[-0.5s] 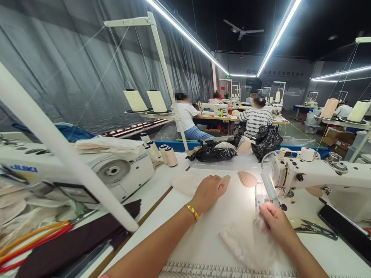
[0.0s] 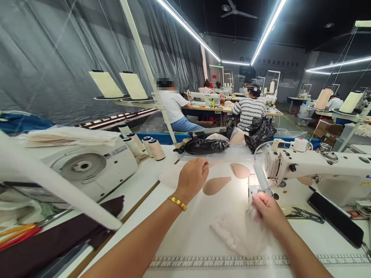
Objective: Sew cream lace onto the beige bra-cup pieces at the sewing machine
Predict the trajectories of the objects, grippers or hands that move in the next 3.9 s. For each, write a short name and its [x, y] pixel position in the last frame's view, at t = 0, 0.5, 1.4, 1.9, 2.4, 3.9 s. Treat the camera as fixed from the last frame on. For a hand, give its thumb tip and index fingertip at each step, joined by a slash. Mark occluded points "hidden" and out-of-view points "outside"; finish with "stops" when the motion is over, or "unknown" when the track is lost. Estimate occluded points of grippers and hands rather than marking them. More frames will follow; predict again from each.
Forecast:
cream lace piece: [241, 230] [241, 231] [241, 230] [241, 231] [242, 231] [244, 192]
beige bra-cup piece: [216, 185] [228, 179] [229, 173] [231, 173] [224, 174] [255, 202]
left hand: [206, 168]/[209, 167] [230, 171]/[242, 165] [238, 170]/[237, 169] [240, 169]/[236, 170] [231, 160]/[229, 162] [247, 206]/[247, 213]
right hand: [252, 195]/[256, 208] [252, 194]/[255, 208] [252, 194]/[256, 207] [252, 194]/[256, 207] [253, 192]/[256, 206] [265, 206]/[260, 211]

